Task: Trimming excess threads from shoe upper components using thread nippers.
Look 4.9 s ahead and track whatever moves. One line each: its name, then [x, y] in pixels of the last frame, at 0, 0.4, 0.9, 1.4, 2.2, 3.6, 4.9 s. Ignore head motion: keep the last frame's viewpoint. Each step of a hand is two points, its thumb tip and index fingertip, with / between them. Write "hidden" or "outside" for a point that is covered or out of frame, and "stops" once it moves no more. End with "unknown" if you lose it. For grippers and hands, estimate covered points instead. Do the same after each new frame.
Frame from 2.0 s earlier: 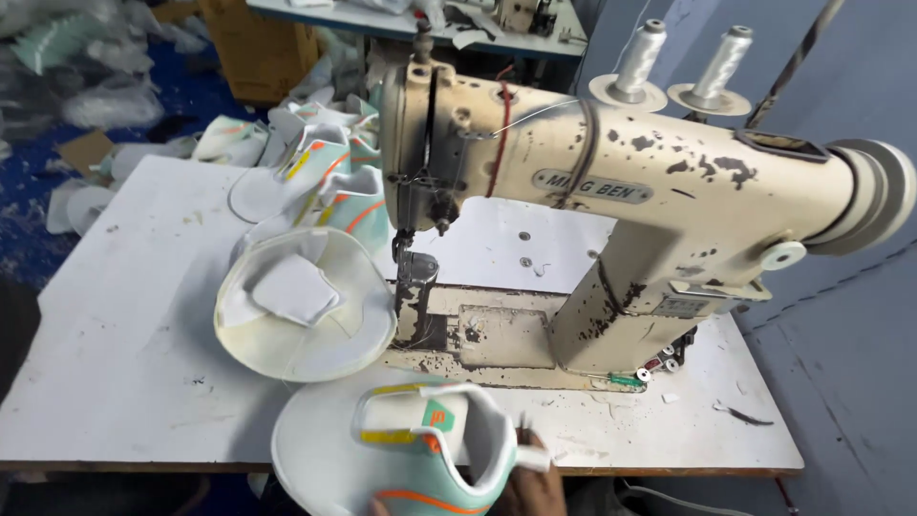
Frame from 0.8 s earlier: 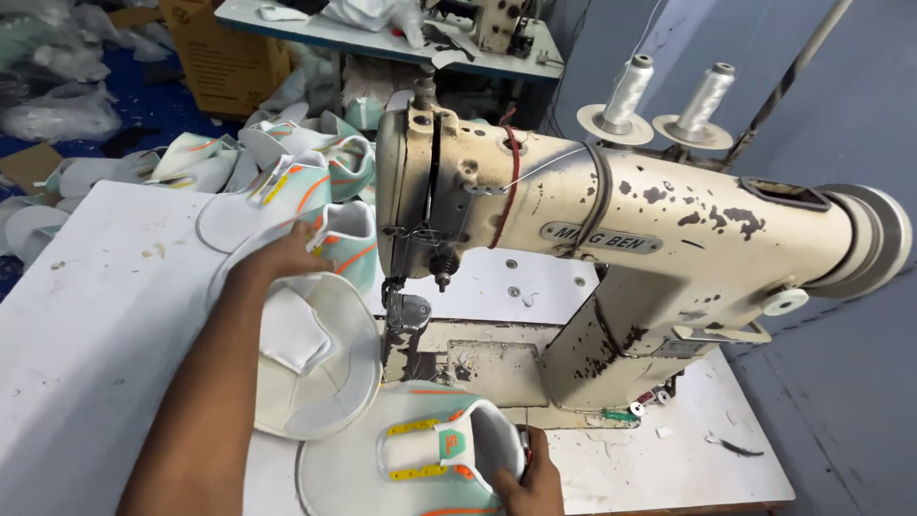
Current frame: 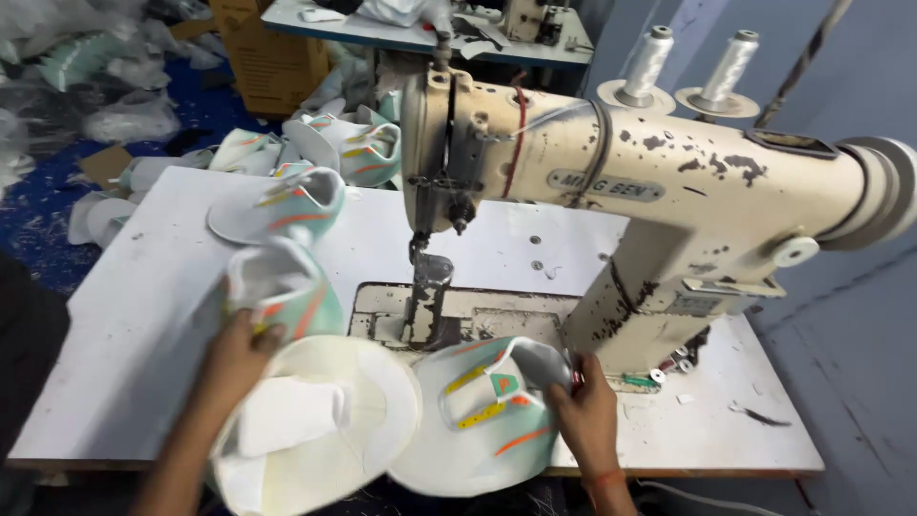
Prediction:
red-handled thread nippers: [575, 373] [587, 352] [495, 423] [491, 412] [478, 399] [648, 436] [609, 451]
mint and white shoe upper: [480, 413] [497, 387] [501, 379] [500, 379] [498, 377] [539, 405] [563, 400]
mint and white shoe upper: [315, 423] [319, 406] [332, 388] stops
left hand: [275, 332]/[257, 315] [458, 425]/[455, 399] [456, 413]/[456, 409] [455, 414]/[453, 411] [455, 395]/[450, 393] [467, 409]/[450, 358] [517, 414]/[519, 404]
right hand: [554, 386]/[569, 359] [562, 345]/[580, 338] [487, 441]/[507, 425] [491, 434]/[506, 424] [479, 417]/[495, 410] [620, 430]/[619, 432] [574, 440]/[589, 411]

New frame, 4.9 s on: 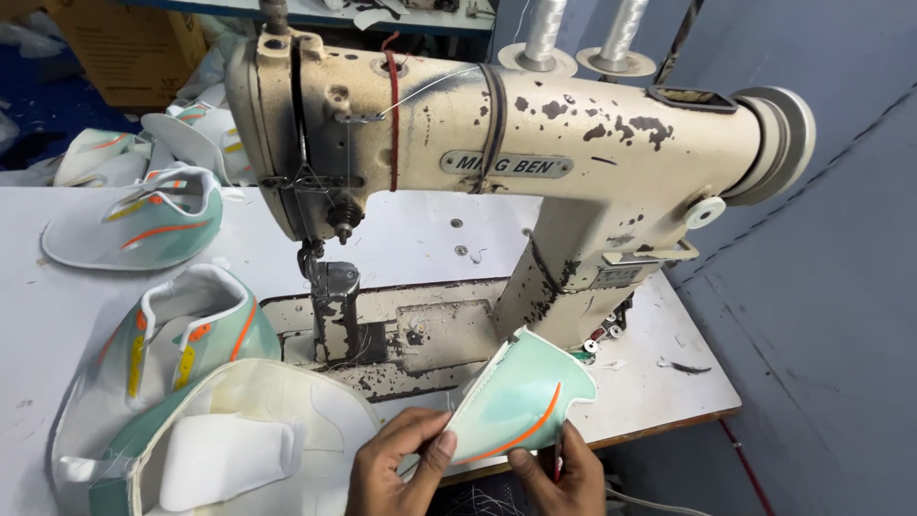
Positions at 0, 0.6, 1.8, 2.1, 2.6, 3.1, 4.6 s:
red-handled thread nippers: [557, 451] [505, 468] [494, 497] [501, 494] [503, 495] hidden [543, 464]
mint and white shoe upper: [504, 409] [508, 421] [501, 439] [497, 435] [495, 435] [455, 440] [437, 444]
left hand: [454, 438]/[456, 424] [459, 422]/[453, 424] [459, 461]/[457, 461] [462, 465]/[464, 460] [460, 463]/[467, 467] [451, 469]/[464, 464] [473, 440]/[478, 437]
right hand: [520, 448]/[534, 412] [517, 490]/[554, 448] [498, 510]/[528, 478] [497, 513]/[529, 476] [508, 515]/[531, 474] [562, 472]/[568, 459] [512, 473]/[533, 448]

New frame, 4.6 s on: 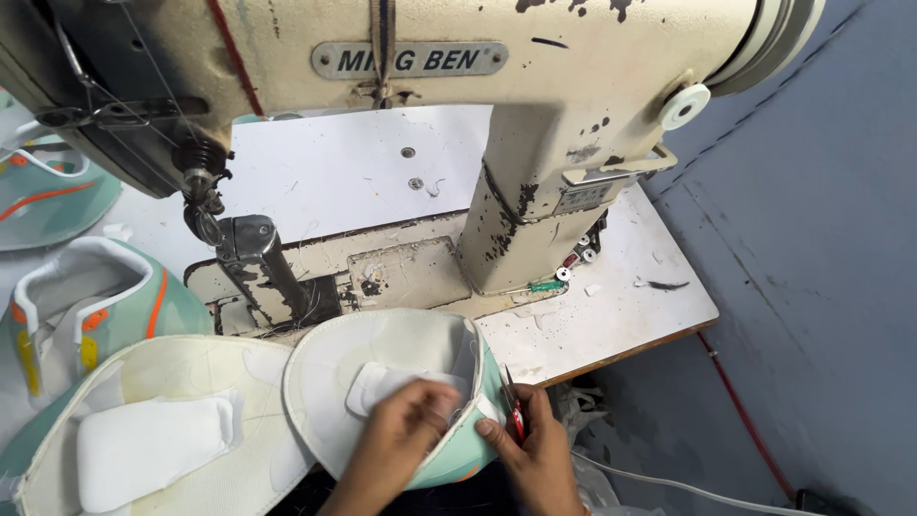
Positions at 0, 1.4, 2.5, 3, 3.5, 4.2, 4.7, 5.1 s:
red-handled thread nippers: [514, 409] [497, 420] [453, 452] [519, 380] [478, 413] [471, 419] [471, 415] [421, 413]
mint and white shoe upper: [398, 401] [378, 404] [365, 388] [367, 389] [345, 406] [335, 411] [330, 413] [318, 420]
left hand: [434, 395]/[441, 390] [448, 444]/[433, 443] [432, 425]/[417, 434] [387, 401]/[382, 403] [409, 375]/[406, 374] [421, 426]/[390, 422] [410, 420]/[379, 423] [418, 428]/[392, 427]
right hand: [481, 421]/[504, 392] [481, 433]/[495, 404] [447, 465]/[458, 424] [489, 390]/[511, 379] [449, 432]/[478, 404] [439, 441]/[469, 412] [448, 435]/[479, 403] [417, 429]/[434, 396]

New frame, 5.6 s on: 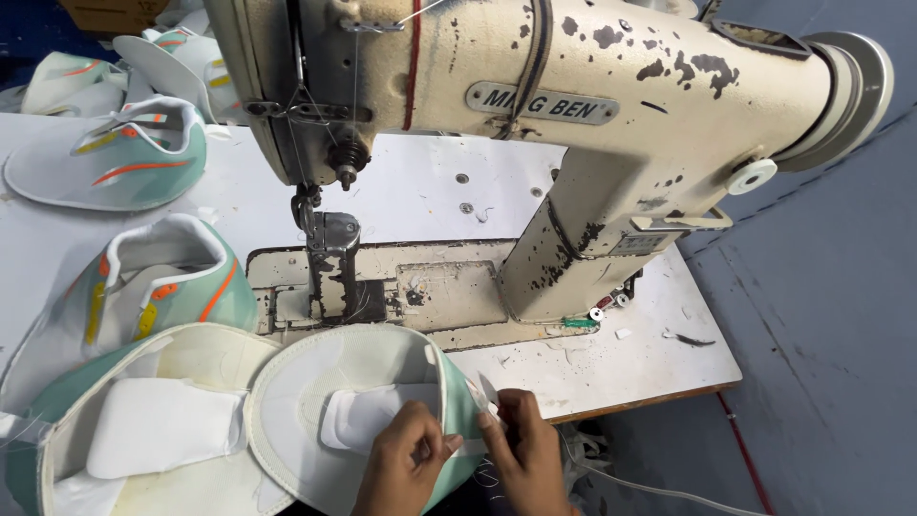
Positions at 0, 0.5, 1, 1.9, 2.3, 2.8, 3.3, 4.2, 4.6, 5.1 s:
red-handled thread nippers: [490, 403] [479, 456] [480, 471] [479, 489] [519, 386] [458, 426] [454, 433] [437, 422] [436, 409] [442, 406]
mint and white shoe upper: [365, 416] [374, 418] [370, 424] [370, 444] [416, 428] [432, 384] stops
mint and white shoe upper: [160, 423] [160, 423] [160, 423] [126, 459] [166, 431] stops
left hand: [453, 440]/[428, 445] [423, 418]/[425, 406] [434, 446]/[424, 448] [266, 419]/[270, 373] [357, 435]/[356, 423] [407, 431]/[396, 407] [414, 403]/[407, 410] [404, 417]/[403, 427] [398, 425]/[394, 436] [266, 420]/[265, 408]
right hand: [482, 416]/[490, 407] [478, 470]/[496, 441] [477, 485]/[494, 451] [435, 497]/[480, 438] [498, 399]/[506, 355] [452, 442]/[462, 425] [450, 448]/[469, 437] [430, 432]/[458, 416] [433, 415]/[454, 411] [438, 416]/[453, 415]

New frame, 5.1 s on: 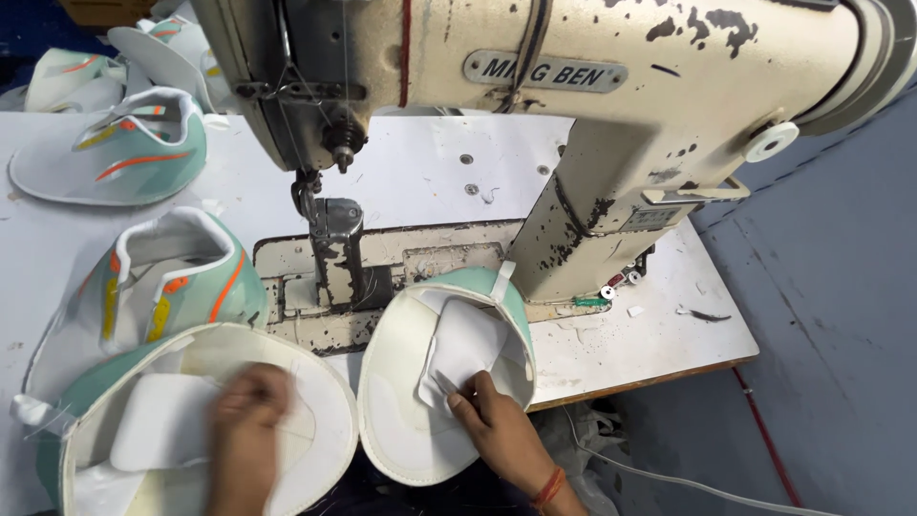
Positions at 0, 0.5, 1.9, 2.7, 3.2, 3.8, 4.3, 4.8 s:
red-handled thread nippers: [456, 390] [468, 405] [459, 415] [500, 397] [498, 397] [504, 401] [504, 395] [493, 395]
left hand: [284, 407]/[282, 395] [374, 409]/[356, 368] [441, 365]/[427, 330] [456, 354]/[463, 353] stops
right hand: [452, 400]/[467, 399] [453, 409]/[471, 405] [443, 430]/[465, 413] [513, 411]/[516, 402] [487, 404]/[509, 391] [494, 405]/[511, 406] [497, 402]/[513, 409] [487, 405]/[510, 411]

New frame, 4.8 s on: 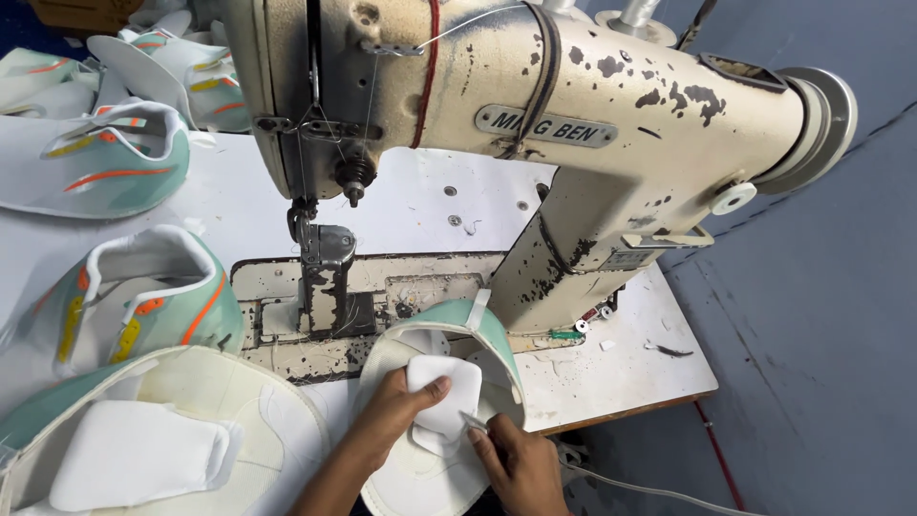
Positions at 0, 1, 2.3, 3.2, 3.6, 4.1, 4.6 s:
red-handled thread nippers: [479, 426] [507, 439] [458, 466] [534, 434] [501, 453] [579, 402] [566, 445]
mint and white shoe upper: [438, 404] [440, 407] [427, 410] [424, 411] [414, 406] [448, 435] [451, 434]
left hand: [446, 379]/[453, 379] [447, 382]/[452, 379] [424, 456]/[418, 456] [424, 425]/[413, 398] [385, 444]/[413, 411] [357, 465]/[354, 432] [378, 446]/[383, 416]
right hand: [473, 436]/[495, 442] [488, 435]/[499, 434] [456, 480]/[467, 494] [501, 437]/[520, 428] [475, 450]/[484, 437] [565, 427]/[552, 409] [533, 467]/[528, 427]

